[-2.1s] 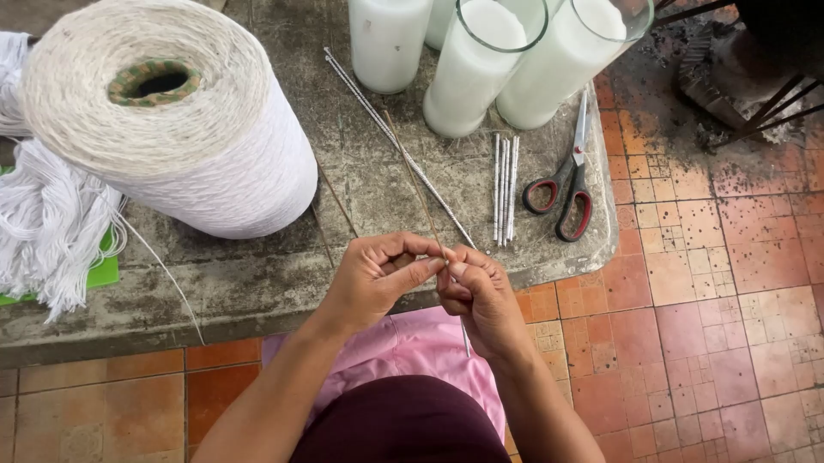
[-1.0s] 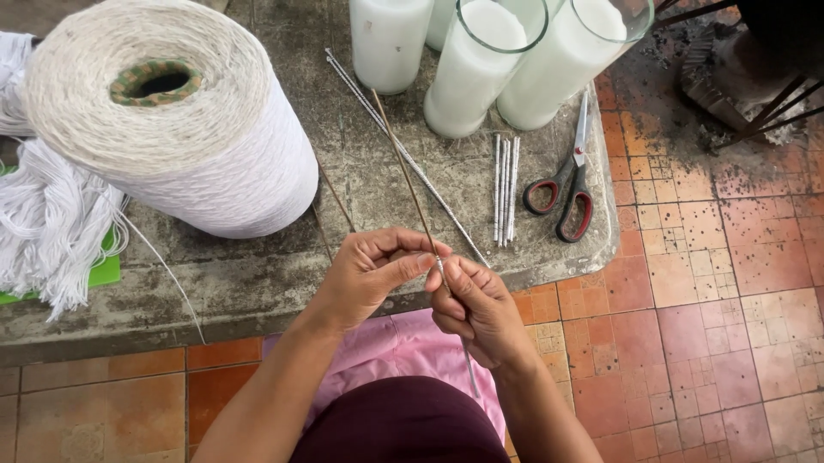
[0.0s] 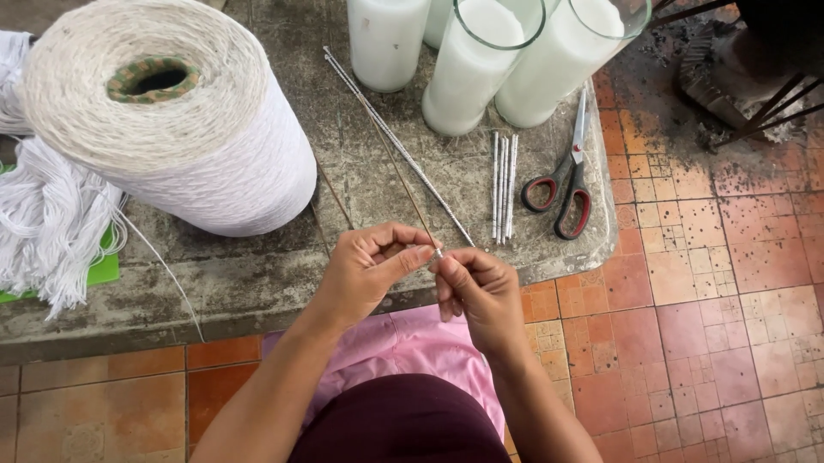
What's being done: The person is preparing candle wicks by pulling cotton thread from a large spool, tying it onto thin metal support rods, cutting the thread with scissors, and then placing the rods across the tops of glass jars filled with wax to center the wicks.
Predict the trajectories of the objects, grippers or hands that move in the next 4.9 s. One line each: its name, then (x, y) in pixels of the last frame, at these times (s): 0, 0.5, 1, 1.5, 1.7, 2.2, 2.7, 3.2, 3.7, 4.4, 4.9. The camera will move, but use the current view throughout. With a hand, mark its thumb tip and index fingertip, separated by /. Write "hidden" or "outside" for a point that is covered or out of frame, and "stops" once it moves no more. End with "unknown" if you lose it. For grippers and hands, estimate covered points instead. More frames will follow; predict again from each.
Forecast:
thin metal rod partly wrapped in white thread: (435, 250) (434, 263) (424, 269) (420, 271) (418, 279) (428, 273) (434, 263) (435, 263) (435, 272) (428, 287) (429, 282)
strand of white cotton thread: (435, 253) (433, 263) (428, 275) (426, 280) (423, 283) (429, 272) (431, 261) (431, 258) (430, 266) (425, 279) (426, 279)
left hand: (439, 248)/(441, 240) (436, 260)/(444, 254) (438, 272)/(442, 250) (437, 272)/(432, 257) (439, 279)/(430, 271) (424, 266)/(439, 254) (434, 254)/(449, 243) (433, 249)/(446, 236) (449, 265)/(446, 259) (440, 280)/(430, 265) (437, 278)/(420, 266)
right hand: (444, 258)/(436, 267) (447, 267)/(442, 299) (440, 281)/(442, 314) (439, 285)/(442, 321) (435, 286)/(440, 323) (444, 277)/(434, 300) (431, 269)/(436, 270) (446, 257)/(431, 276) (440, 270)/(434, 304) (433, 281)/(433, 316) (437, 278)/(437, 313)

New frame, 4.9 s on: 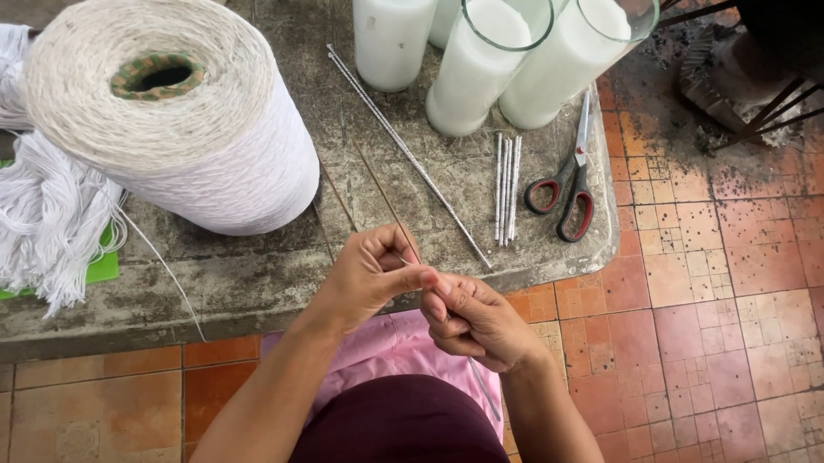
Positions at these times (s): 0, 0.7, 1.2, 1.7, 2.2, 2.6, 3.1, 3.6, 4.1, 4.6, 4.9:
thin metal rod partly wrapped in white thread: (431, 283) (435, 281) (434, 284) (442, 275) (445, 276) (440, 277) (440, 276) (445, 272) (445, 276) (441, 282) (434, 284)
strand of white cotton thread: (429, 279) (428, 271) (430, 278) (429, 261) (433, 266) (431, 266) (427, 262) (428, 260) (429, 263) (429, 269) (427, 271)
left hand: (440, 278)/(423, 267) (429, 271)/(427, 247) (439, 279)/(419, 266) (426, 257)/(425, 245) (438, 264)/(435, 250) (433, 262)/(433, 249) (427, 257)/(426, 248) (432, 259)/(431, 250) (432, 256)/(435, 246) (437, 264)/(439, 252) (438, 273)/(423, 271)
right hand: (440, 278)/(440, 314) (446, 281)/(449, 318) (444, 285)/(447, 321) (447, 272)/(434, 281) (431, 276)/(439, 270) (428, 283)/(435, 268) (417, 282)/(429, 268) (426, 271)/(432, 263) (434, 268)/(430, 271) (439, 269)/(429, 282) (437, 270)/(419, 295)

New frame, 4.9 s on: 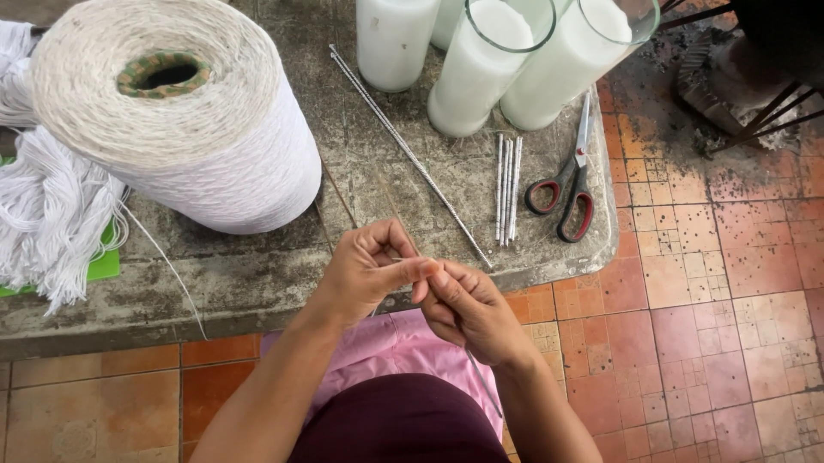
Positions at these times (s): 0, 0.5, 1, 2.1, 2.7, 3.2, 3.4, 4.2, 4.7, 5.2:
thin metal rod partly wrapped in white thread: (435, 283) (429, 293) (429, 294) (444, 281) (516, 279) (525, 263) (524, 262) (512, 264) (519, 262) (526, 274)
strand of white cotton thread: (429, 270) (421, 279) (419, 276) (424, 264) (446, 278) (439, 272) (439, 251) (452, 292) (451, 288) (455, 297)
left hand: (439, 272)/(425, 270) (430, 276)/(428, 251) (440, 268)/(426, 265) (442, 269)/(425, 264) (446, 256)/(432, 272) (423, 276)/(423, 280) (431, 233)/(425, 240) (440, 329)/(434, 323) (439, 319)/(438, 315) (450, 318)/(444, 328)
right hand: (438, 270)/(420, 294) (434, 279)/(418, 298) (433, 285)/(418, 305) (426, 284)/(426, 263) (468, 289)/(453, 289) (473, 279)/(457, 278) (463, 279)/(454, 281) (465, 272)/(469, 275) (467, 264)/(457, 269) (461, 272)/(455, 282)

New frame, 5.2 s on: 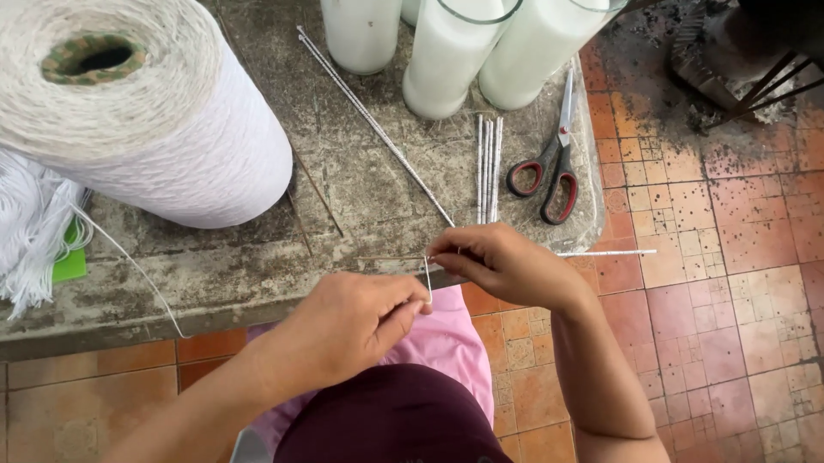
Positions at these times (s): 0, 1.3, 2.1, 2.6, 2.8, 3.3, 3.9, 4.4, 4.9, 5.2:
thin metal rod partly wrapped in white thread: (505, 256) (517, 238) (502, 239) (512, 248) (496, 239) (508, 246) (520, 233) (521, 229) (521, 234) (508, 259)
strand of white cotton thread: (429, 283) (440, 258) (439, 272) (426, 247) (443, 274) (456, 286) (449, 268) (451, 267) (452, 270) (411, 249)
left hand: (424, 304)/(419, 315) (432, 287)/(436, 302) (424, 301)/(430, 318) (407, 236)/(415, 257) (430, 319)/(427, 333) (449, 310)/(452, 321) (438, 298)/(420, 310) (443, 300)/(427, 320) (444, 303)/(436, 306) (396, 234)/(398, 250)
right hand: (437, 256)/(431, 267) (446, 228)/(438, 227) (456, 238)/(449, 237) (442, 271)/(442, 271) (453, 245)/(444, 247) (458, 247)/(445, 252) (457, 242)/(459, 247) (455, 236)/(452, 239) (463, 236)/(443, 245) (438, 278)/(428, 287)

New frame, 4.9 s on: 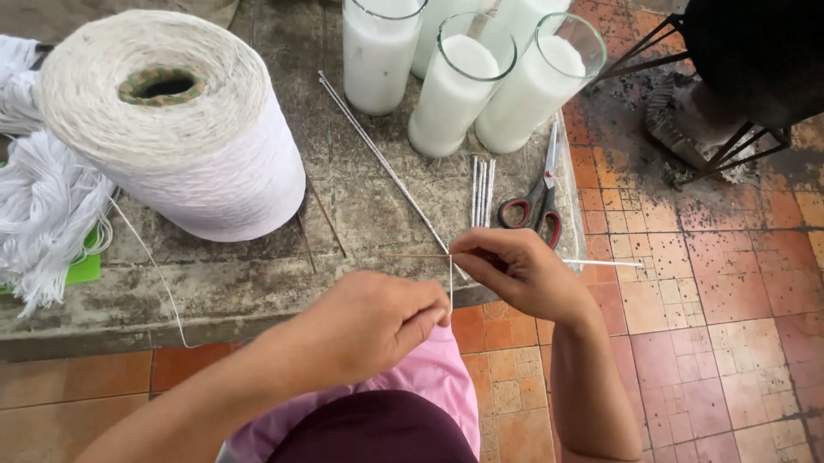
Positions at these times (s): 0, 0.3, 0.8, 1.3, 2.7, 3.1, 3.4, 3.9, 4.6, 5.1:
thin metal rod partly wrapped in white thread: (512, 258) (500, 281) (514, 266) (513, 264) (527, 251) (512, 259) (498, 259) (495, 257) (516, 251) (508, 252)
strand of white cotton thread: (451, 287) (414, 267) (432, 266) (433, 248) (430, 242) (418, 243) (413, 270) (412, 252) (436, 269) (429, 254)
left hand: (443, 315)/(435, 320) (402, 253)/(402, 269) (424, 262)/(435, 261) (421, 246)/(425, 243) (412, 244)/(414, 259) (406, 238)/(406, 250) (395, 277)/(396, 280) (395, 240)/(398, 246) (424, 298)/(417, 301) (411, 265)/(413, 261)
right hand: (461, 258)/(443, 265) (437, 296)/(427, 304) (447, 276)/(435, 282) (448, 270)/(435, 273) (445, 258)/(437, 263) (435, 268)/(428, 276) (432, 269)/(421, 275) (432, 271)/(421, 275) (449, 253)/(437, 260) (447, 260)/(436, 263)

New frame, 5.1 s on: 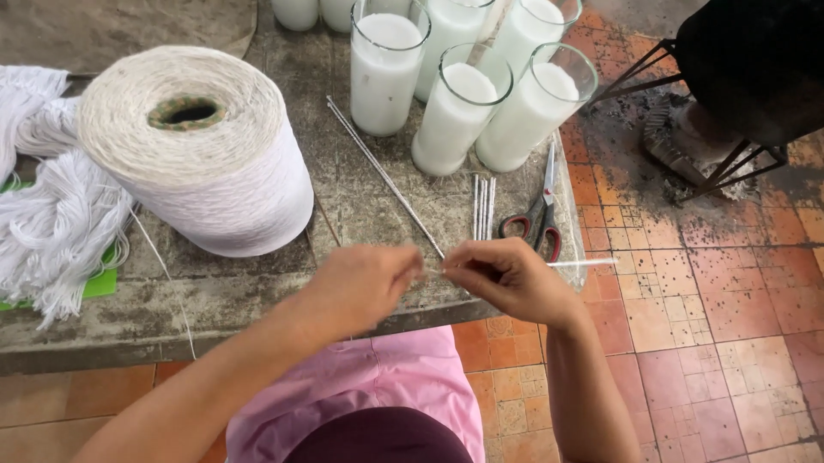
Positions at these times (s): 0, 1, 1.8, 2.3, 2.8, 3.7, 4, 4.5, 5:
thin metal rod partly wrapped in white thread: (505, 268) (517, 269) (515, 257) (525, 259) (527, 260) (519, 269) (508, 266) (505, 271) (510, 266)
strand of white cotton thread: (429, 270) (431, 247) (429, 242) (440, 259) (438, 259) (433, 261) (416, 273) (413, 267) (423, 274)
left hand: (411, 280)/(413, 277) (420, 240)/(420, 247) (423, 223)/(432, 215) (433, 250)/(439, 240) (428, 267)/(435, 261) (428, 258)/(426, 277) (398, 277)/(405, 264) (403, 253)/(402, 262) (413, 281)/(416, 286)
right hand: (445, 275)/(435, 279) (440, 277)/(431, 285) (443, 261)/(434, 265) (451, 263)/(437, 268) (448, 264)/(433, 266) (443, 273)/(442, 281) (436, 277)/(431, 287) (426, 284)/(419, 293) (431, 274)/(419, 281)

